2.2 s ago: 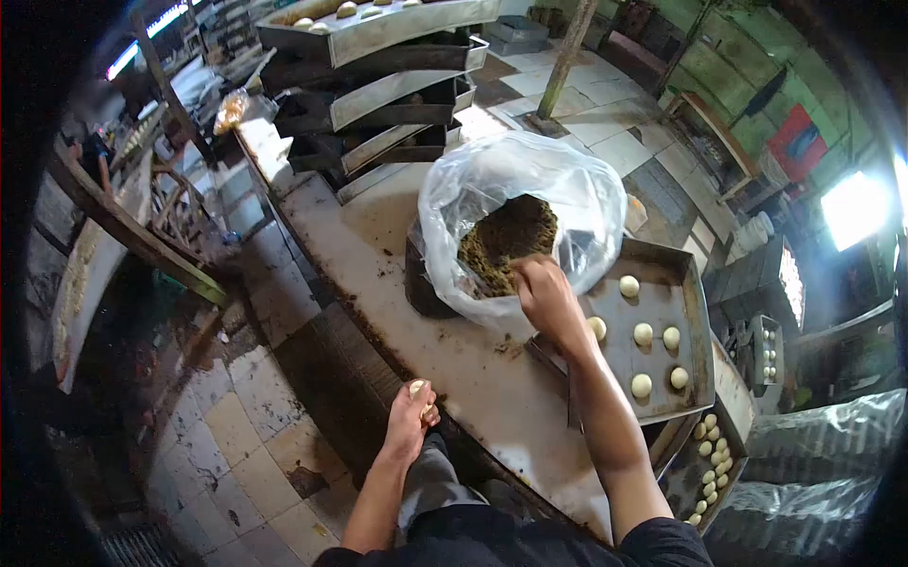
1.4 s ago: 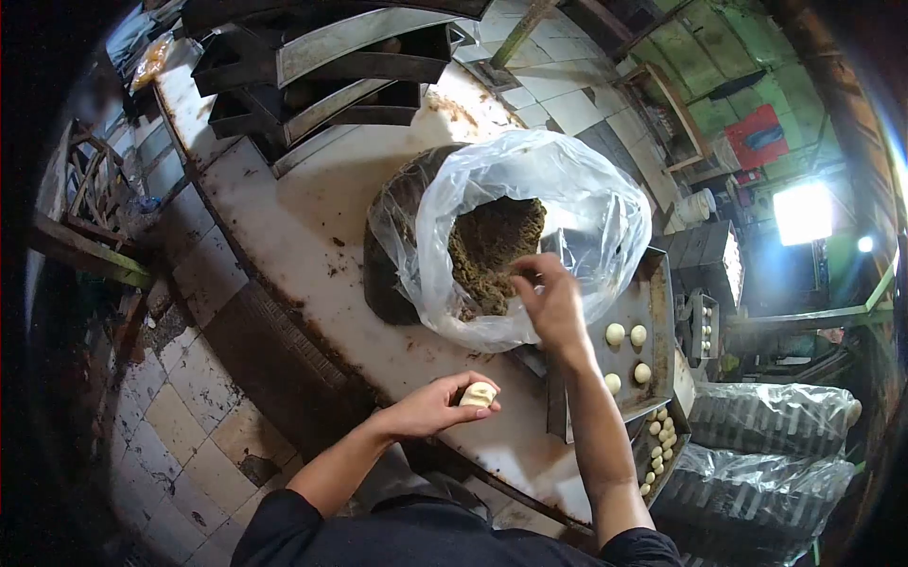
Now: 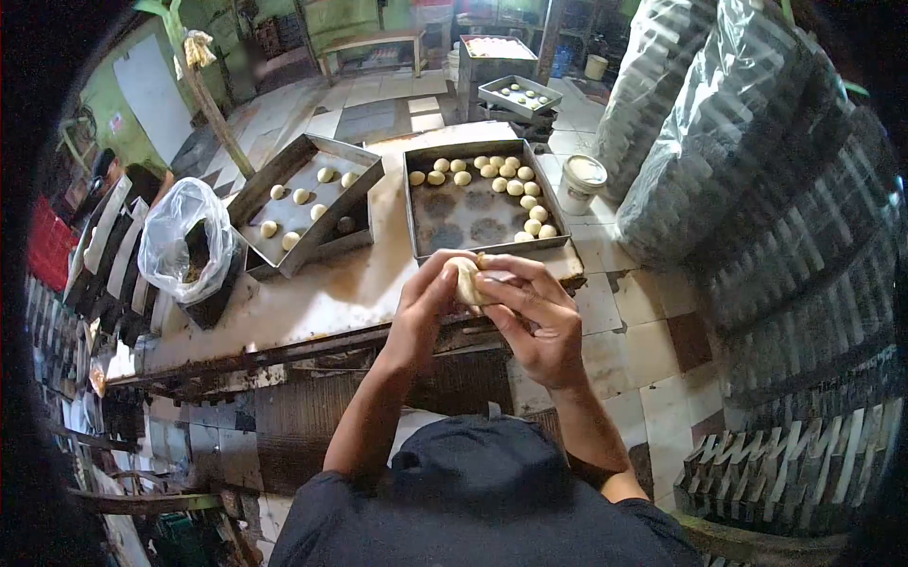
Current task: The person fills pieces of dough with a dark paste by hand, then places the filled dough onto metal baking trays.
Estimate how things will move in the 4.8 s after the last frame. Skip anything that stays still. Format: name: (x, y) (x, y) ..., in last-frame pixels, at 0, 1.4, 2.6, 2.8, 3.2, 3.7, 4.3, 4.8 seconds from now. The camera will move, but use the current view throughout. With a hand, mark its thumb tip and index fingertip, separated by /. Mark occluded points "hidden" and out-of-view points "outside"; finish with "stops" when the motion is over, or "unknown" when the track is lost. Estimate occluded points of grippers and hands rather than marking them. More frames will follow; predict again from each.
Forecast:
pale dough ball: (464, 281) (275, 278) (258, 215) stops
pale dough ball: (524, 238) (524, 238) (524, 238) (522, 242) (473, 233) (225, 334) (186, 341) (209, 296)
left hand: (459, 272)/(471, 247) (222, 248)/(232, 252) (334, 295)/(337, 293) (384, 258)/(386, 256) (391, 266)/(395, 263) (213, 331)/(219, 325) (176, 333)/(181, 330) (197, 291)/(205, 288)
right hand: (487, 304)/(482, 280) (229, 255)/(225, 248) (462, 202)/(459, 201) (515, 231)/(510, 228) (468, 221)/(472, 217) (226, 310)/(221, 310) (203, 279)/(197, 276) (179, 259)/(179, 260)

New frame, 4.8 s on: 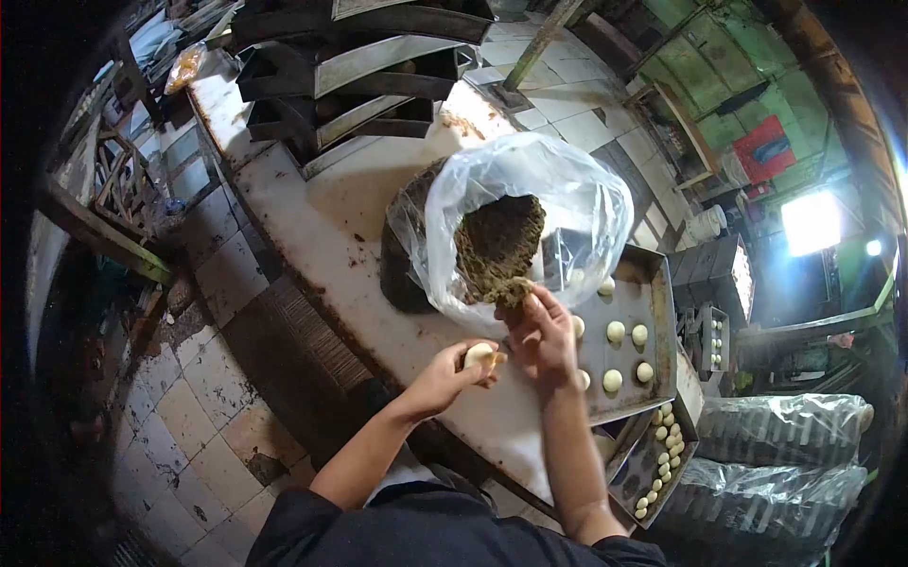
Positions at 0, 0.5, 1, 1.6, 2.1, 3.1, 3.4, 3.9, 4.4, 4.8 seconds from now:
pale dough ball: (481, 357) (572, 480) (639, 555) (648, 555) hidden hidden hidden (628, 439) (633, 354) (630, 284)
lump of dark paste: (512, 293) (615, 490) outside hidden hidden hidden hidden hidden hidden hidden
left hand: (489, 360)/(494, 355) (576, 490)/(589, 485) outside/(657, 560) outside (587, 522)/(588, 512) (505, 422)/(512, 415) stops
right hand: (525, 300)/(514, 284) (593, 502)/(595, 498) outside outside (572, 516)/(568, 504) (567, 462)/(571, 459) (572, 470)/(578, 467) (645, 448)/(645, 435) (623, 273)/(626, 256) (484, 270)/(484, 260)

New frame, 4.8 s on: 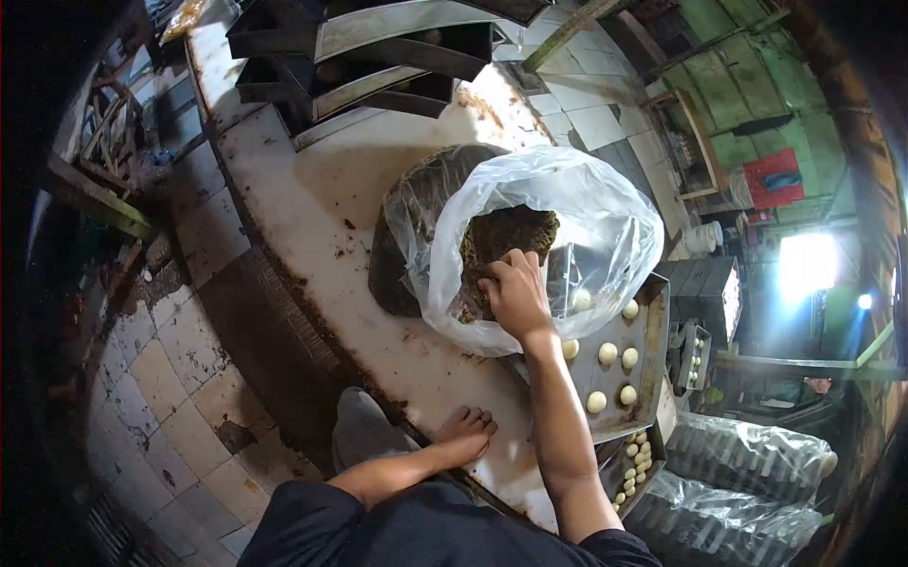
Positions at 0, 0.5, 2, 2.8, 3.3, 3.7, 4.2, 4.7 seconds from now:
left hand: (486, 440)/(489, 429) (489, 444)/(493, 434) outside outside outside outside outside outside
right hand: (488, 283)/(489, 271) (597, 388)/(598, 376) outside outside outside unknown

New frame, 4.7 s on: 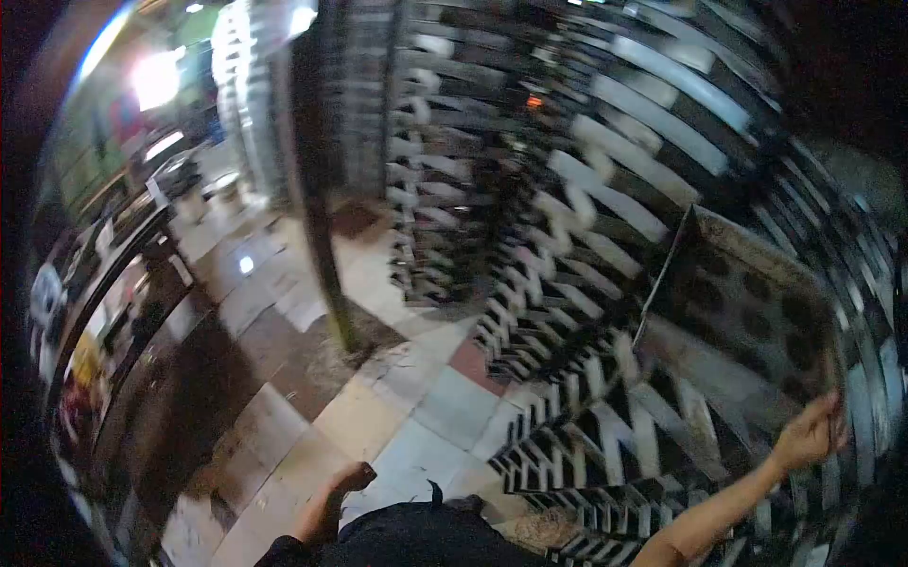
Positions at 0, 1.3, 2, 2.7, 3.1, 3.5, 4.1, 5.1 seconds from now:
metal baking tray with dark round marks: (741, 323) (96, 278) (112, 228) (83, 262) (75, 258) stops
pale dough ball: hidden hidden hidden hidden hidden hidden (143, 199) (54, 324)
left hand: (373, 478)/(373, 475) (90, 330)/(89, 336) (84, 261)/(84, 273) (79, 273)/(81, 281) (81, 272)/(87, 280) (79, 282)/(83, 286) (98, 255)/(100, 257) (52, 322)/(56, 322)
right hand: (828, 394)/(821, 395) (102, 242)/(103, 230) (127, 223)/(128, 225) (92, 232)/(94, 230) (73, 247)/(80, 245) (86, 230)/(87, 224) (140, 203)/(141, 200) (45, 287)/(44, 288)

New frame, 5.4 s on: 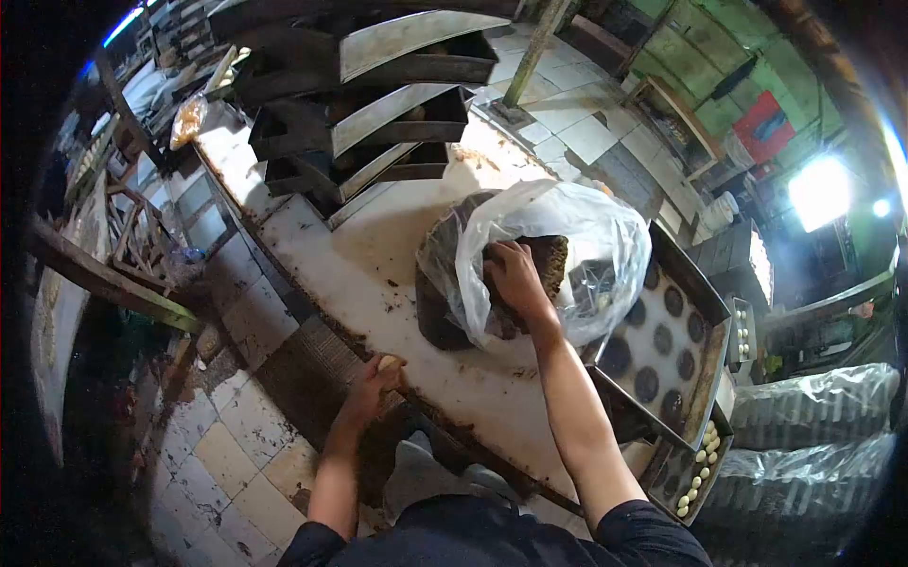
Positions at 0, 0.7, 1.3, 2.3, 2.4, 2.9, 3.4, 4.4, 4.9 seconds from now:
pale dough ball: (387, 366) (506, 409) outside outside outside (582, 478) (599, 488) (660, 444) (651, 390)
lump of dark paste: hidden (522, 396) outside hidden hidden hidden hidden hidden hidden
left hand: (400, 369)/(405, 365) (522, 412)/(528, 405) outside outside outside (587, 483)/(591, 464) (615, 484)/(614, 472) (587, 482)/(580, 468) (577, 474)/(568, 456)
right hand: (493, 264)/(492, 245) (549, 402)/(536, 387) outside outside outside (591, 477)/(596, 476) (604, 486)/(611, 476) (677, 454)/(681, 439) (679, 489)/(683, 483)

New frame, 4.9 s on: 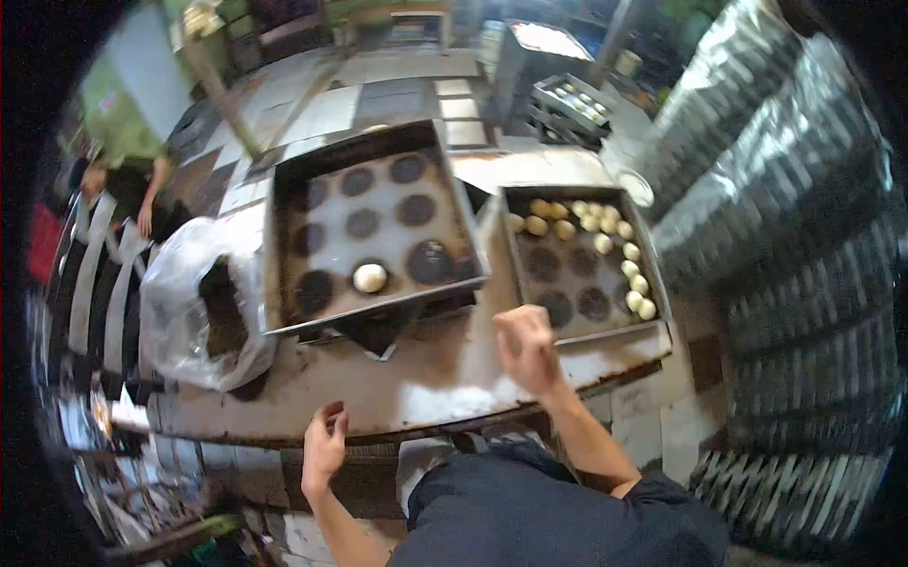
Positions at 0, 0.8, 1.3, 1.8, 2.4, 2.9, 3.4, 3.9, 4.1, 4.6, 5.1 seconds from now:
pale dough ball: (647, 309) (639, 293) (304, 422) (205, 429) (260, 399) (439, 399) (583, 387) (509, 435) (458, 438) (379, 412) (410, 386)
lump of dark paste: hidden hidden hidden hidden (219, 377) (437, 397) hidden hidden hidden hidden hidden
left hand: (349, 415)/(342, 404) (452, 430)/(439, 420) (302, 424)/(306, 412) (206, 428)/(211, 421) (254, 394)/(266, 384) (415, 403)/(438, 377) (575, 383)/(564, 357) (503, 429)/(495, 409) (442, 436)/(455, 433) (314, 433)/(316, 440) (344, 405)/(342, 398)
right hand: (504, 333)/(501, 322) (634, 292)/(640, 290) (331, 446)/(308, 426) (218, 322)/(215, 320) (219, 372)/(218, 370) (459, 402)/(449, 393) (590, 396)/(586, 375) (518, 429)/(514, 420) (458, 436)/(451, 424) (377, 408)/(374, 398) (401, 390)/(399, 379)

